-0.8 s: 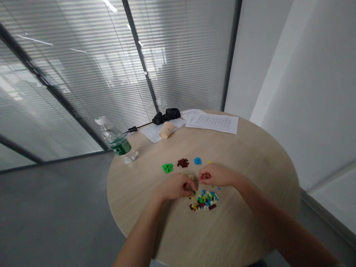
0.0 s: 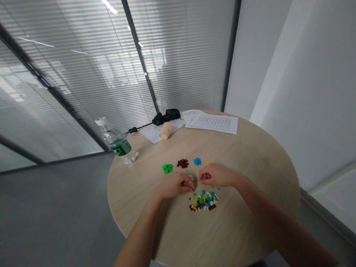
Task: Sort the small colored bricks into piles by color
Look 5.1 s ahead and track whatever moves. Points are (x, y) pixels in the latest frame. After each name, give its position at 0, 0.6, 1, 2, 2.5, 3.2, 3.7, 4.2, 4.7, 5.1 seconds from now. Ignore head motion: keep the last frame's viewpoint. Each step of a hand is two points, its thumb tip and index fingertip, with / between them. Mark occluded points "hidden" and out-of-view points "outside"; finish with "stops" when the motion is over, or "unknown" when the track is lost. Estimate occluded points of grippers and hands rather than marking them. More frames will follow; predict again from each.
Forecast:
small green brick: (194, 189) (166, 165) hidden hidden hidden hidden hidden hidden hidden hidden
small green brick: (195, 194) (195, 194) (195, 194) (195, 169) (165, 164) hidden hidden hidden hidden hidden
tiny green brick: (212, 187) (212, 187) (212, 187) (212, 187) (212, 187) (212, 186) (197, 170) hidden hidden hidden
small blue brick: (219, 188) (219, 188) (219, 188) (219, 188) (219, 188) (219, 188) (219, 188) (219, 188) (218, 189) (201, 160)
left hand: (191, 190)/(194, 192) (164, 165)/(165, 165) (167, 164)/(167, 164) (195, 173)/(195, 172) (168, 163)/(169, 162) (169, 163)/(169, 163) (199, 175)/(199, 172) (180, 162)/(182, 161) (165, 165)/(166, 166) (180, 165)/(183, 163)
right hand: (204, 182)/(201, 185) (202, 182)/(200, 185) (198, 193)/(196, 194) (193, 173)/(195, 169) (201, 177)/(201, 178) (215, 187)/(213, 188) (193, 174)/(196, 175) (211, 184)/(212, 184) (221, 189)/(220, 190) (201, 161)/(202, 162)

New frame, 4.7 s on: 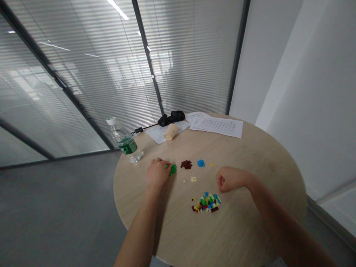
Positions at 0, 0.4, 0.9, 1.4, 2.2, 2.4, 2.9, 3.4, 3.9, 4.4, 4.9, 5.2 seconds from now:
small blue brick: (221, 192) (204, 162) (201, 163) hidden hidden hidden hidden hidden hidden hidden hidden hidden
small blue brick: (206, 194) (206, 194) (206, 194) (207, 193) (195, 167) (196, 166) (201, 162) hidden hidden hidden hidden hidden
small blue brick: hidden hidden hidden hidden (207, 196) (207, 196) (207, 196) (207, 196) (207, 196) (195, 171) (196, 166) (202, 162)
left hand: (169, 165)/(170, 166) (184, 166)/(186, 164) (202, 188)/(203, 188) (205, 193)/(206, 193) (193, 166)/(193, 167) (194, 167)/(194, 168) (205, 184)/(203, 186) (205, 195)/(207, 197) (206, 195)/(206, 195) (195, 170)/(196, 172) (194, 167)/(194, 168) (194, 167)/(196, 167)
right hand: (224, 192)/(223, 193) (205, 163)/(205, 164) (200, 162)/(201, 162) (203, 162)/(203, 164) (196, 168)/(195, 170) (196, 168)/(195, 170) (202, 162)/(202, 163) (201, 163)/(201, 163) (201, 162)/(202, 162) (202, 161)/(200, 161) (195, 166)/(194, 170) (202, 162)/(201, 163)

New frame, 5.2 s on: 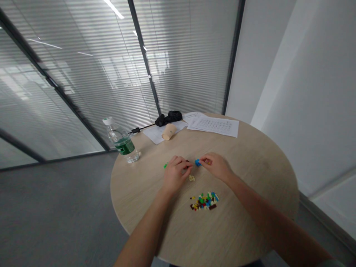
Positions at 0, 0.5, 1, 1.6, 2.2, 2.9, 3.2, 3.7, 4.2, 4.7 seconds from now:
small green brick: (202, 194) (202, 194) (202, 194) (202, 194) (180, 167) (169, 166) hidden hidden hidden hidden
small yellow brick: hidden hidden hidden hidden (194, 197) (194, 197) (194, 197) (194, 197) (193, 195) (188, 190)
left hand: (191, 166)/(193, 166) (195, 173)/(197, 175) (201, 193)/(202, 193) (203, 194)/(204, 196) (179, 167)/(181, 169) (167, 165)/(169, 166) (190, 187)/(192, 188) (193, 201)/(192, 200) (192, 197)/(192, 198) (184, 190)/(185, 191)
right hand: (199, 162)/(199, 163) (200, 161)/(200, 162) (201, 159)/(201, 161) (201, 159)/(201, 162) (198, 164)/(198, 167) (197, 175)/(196, 178) (197, 176)/(197, 179) (197, 176)/(197, 179) (199, 184)/(196, 186) (195, 201)/(191, 200)

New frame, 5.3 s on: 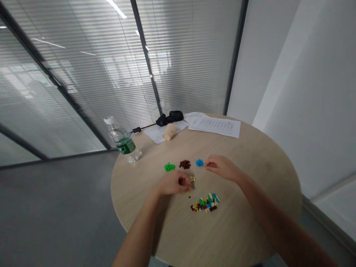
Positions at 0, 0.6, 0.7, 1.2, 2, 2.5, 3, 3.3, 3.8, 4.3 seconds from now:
small yellow brick: (189, 191) (189, 191) (189, 193) (195, 171) (211, 164) (211, 164) (211, 164) hidden hidden hidden
left hand: (188, 190)/(189, 191) (186, 194)/(189, 193) (187, 195)/(189, 195) (191, 171)/(193, 173) (191, 174)/(195, 172) (191, 174)/(194, 174) (190, 174)/(193, 175) (190, 174)/(193, 174) (195, 194)/(200, 196) (197, 200)/(201, 199)
right hand: (205, 169)/(204, 170) (212, 162)/(210, 162) (211, 160)/(209, 161) (196, 171)/(194, 174) (213, 163)/(213, 164) (212, 161)/(210, 162) (211, 164)/(210, 168) (207, 165)/(204, 166) (205, 163)/(202, 163) (203, 165)/(201, 166)

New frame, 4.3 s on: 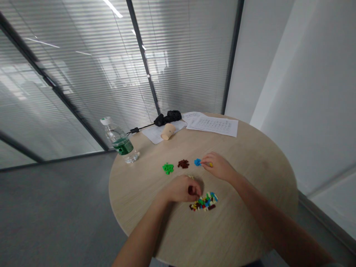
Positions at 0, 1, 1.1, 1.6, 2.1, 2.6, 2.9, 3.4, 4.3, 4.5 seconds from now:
small cream brick: (199, 197) (193, 169) (193, 169) (187, 177) (190, 178) (190, 178) hidden hidden hidden hidden
left hand: (196, 199)/(200, 199) (191, 172)/(193, 172) (191, 171)/(193, 172) (185, 170)/(187, 170) (186, 179)/(189, 179) (182, 180)/(183, 180) (182, 181)/(182, 182) (173, 169)/(175, 169) (176, 167)/(176, 164) (176, 168)/(177, 167)
right hand: (201, 164)/(200, 166) (193, 173)/(192, 171) (192, 173)/(192, 170) (197, 175)/(194, 175) (195, 179)/(192, 180) (195, 181)/(191, 178) (191, 183)/(187, 180) (189, 183)/(185, 182) (210, 193)/(207, 195) (209, 193)/(207, 195)

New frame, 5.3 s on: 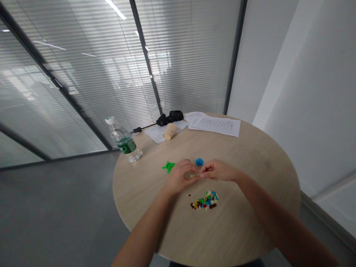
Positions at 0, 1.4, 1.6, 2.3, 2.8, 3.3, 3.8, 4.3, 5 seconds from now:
small cream brick: (201, 176) (193, 176) hidden hidden hidden hidden hidden hidden hidden
small cream brick: (207, 194) (207, 194) (207, 193) (200, 177) (197, 175) (193, 176) hidden hidden hidden
tiny green brick: hidden hidden hidden (204, 190) (204, 190) (203, 189) (202, 186) (197, 172) (167, 164)
left hand: (200, 177)/(197, 175) (193, 176)/(193, 177) (192, 174)/(192, 176) (194, 174)/(194, 173) (198, 176)/(195, 178) (191, 175)/(191, 176) (191, 175)/(191, 175) (198, 175)/(196, 175) (166, 162)/(166, 164)
right hand: (200, 177)/(201, 180) (211, 195)/(207, 194) (210, 195)/(207, 193) (201, 178)/(201, 179) (197, 176)/(197, 177) (206, 191)/(202, 191) (204, 187)/(201, 188) (196, 175)/(197, 173) (197, 174)/(197, 173)

